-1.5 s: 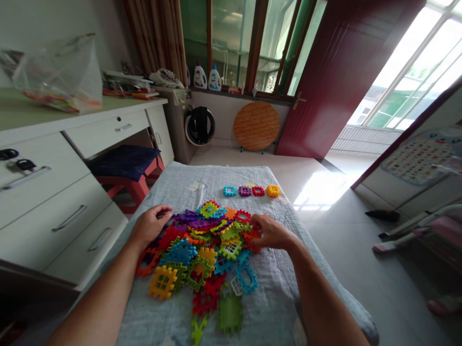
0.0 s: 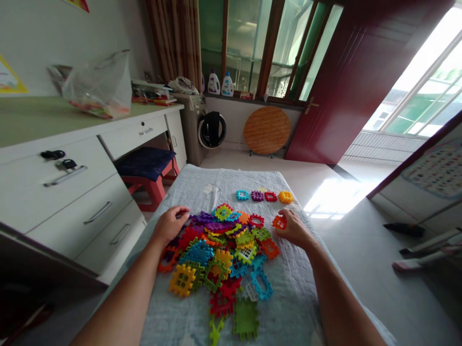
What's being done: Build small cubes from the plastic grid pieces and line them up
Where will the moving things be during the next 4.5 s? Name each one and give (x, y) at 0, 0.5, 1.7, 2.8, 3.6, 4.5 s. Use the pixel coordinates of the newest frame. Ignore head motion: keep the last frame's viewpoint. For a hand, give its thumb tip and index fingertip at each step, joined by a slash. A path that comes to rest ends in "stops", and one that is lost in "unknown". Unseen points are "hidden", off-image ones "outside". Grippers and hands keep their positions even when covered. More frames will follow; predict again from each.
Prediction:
orange grid piece: (279, 222) (235, 193) (225, 195) stops
red grid piece: (256, 221) (256, 221) (256, 221) (256, 221) (268, 218) (269, 218)
left hand: (188, 214)/(189, 211) (178, 214)/(184, 212) (181, 216)/(185, 207) (182, 216)/(185, 209) (190, 218)/(189, 213) (190, 217)/(189, 213)
right hand: (278, 229)/(278, 215) (234, 201)/(233, 189) (225, 204)/(226, 193) (261, 235)/(261, 229) (276, 217)/(272, 219) (267, 229)/(264, 230)

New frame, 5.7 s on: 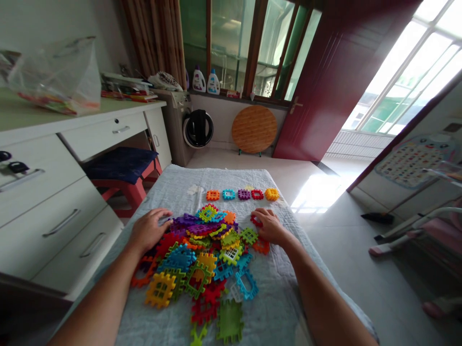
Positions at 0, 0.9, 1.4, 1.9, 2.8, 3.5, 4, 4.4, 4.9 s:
red grid piece: (257, 220) (256, 202) (256, 194) stops
green grid piece: (249, 235) (249, 235) (249, 235) (248, 236) (248, 232) (254, 223) (251, 227) (251, 227) (238, 206)

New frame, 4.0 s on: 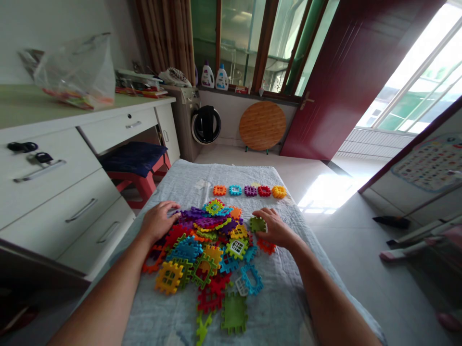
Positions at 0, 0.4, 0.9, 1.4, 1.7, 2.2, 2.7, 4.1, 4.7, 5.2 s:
green grid piece: (257, 224) (257, 224) (244, 202) (202, 189) (203, 191) (201, 190) (204, 190) stops
left hand: (178, 213)/(179, 209) (179, 213)/(179, 209) (178, 212)/(179, 209) (178, 213)/(179, 208) (178, 213)/(179, 209) (179, 213)/(179, 208) (177, 210)/(178, 206) (198, 220)/(200, 212) (171, 216)/(181, 203) (182, 220)/(182, 219)
right hand: (259, 233)/(253, 216) (260, 233)/(252, 217) (243, 213)/(240, 199) (203, 197)/(203, 186) (202, 192)/(204, 182) (203, 198)/(201, 188) (234, 196)/(232, 183) (271, 224)/(266, 220) stops

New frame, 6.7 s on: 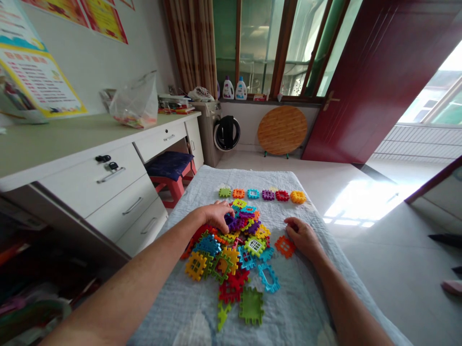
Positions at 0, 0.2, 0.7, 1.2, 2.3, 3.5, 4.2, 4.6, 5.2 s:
purple grid piece: (230, 219) (227, 205) (207, 197) (200, 201) hidden (198, 209) (208, 196) stops
left hand: (225, 234)/(233, 220) (228, 217)/(229, 204) (215, 203)/(211, 197) (206, 207)/(204, 201) (215, 209)/(219, 210) (199, 216)/(200, 204) (206, 202)/(210, 193) (208, 201)/(211, 194) (207, 204)/(211, 199)

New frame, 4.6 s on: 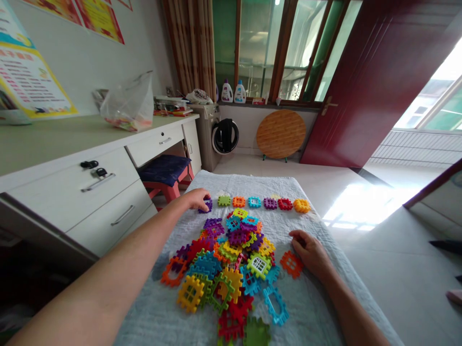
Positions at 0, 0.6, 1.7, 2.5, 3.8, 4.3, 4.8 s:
right hand: (293, 241)/(289, 236) (294, 241)/(289, 237) (294, 241)/(289, 237) (295, 242)/(289, 238) (283, 252)/(272, 242) (287, 253)/(279, 244) (280, 251)/(276, 242)

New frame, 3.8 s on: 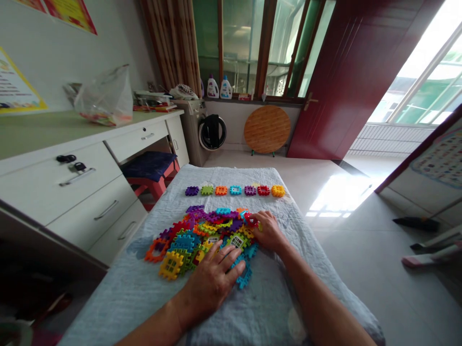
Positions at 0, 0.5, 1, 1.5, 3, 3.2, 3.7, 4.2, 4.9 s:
purple grid piece: hidden hidden hidden hidden (209, 214) (209, 214) (209, 214) (209, 217) (219, 214)
left hand: (234, 277)/(246, 265) (239, 280)/(247, 253) (191, 235)/(195, 224) (169, 221)/(173, 217) (199, 214)/(201, 209) (196, 213)/(201, 207) (199, 202)/(205, 199) (212, 222)/(212, 216) (224, 219)/(217, 211)
right hand: (257, 227)/(248, 220) (259, 228)/(253, 220) (253, 227)/(251, 220) (238, 235)/(231, 219) (251, 225)/(252, 229) stops

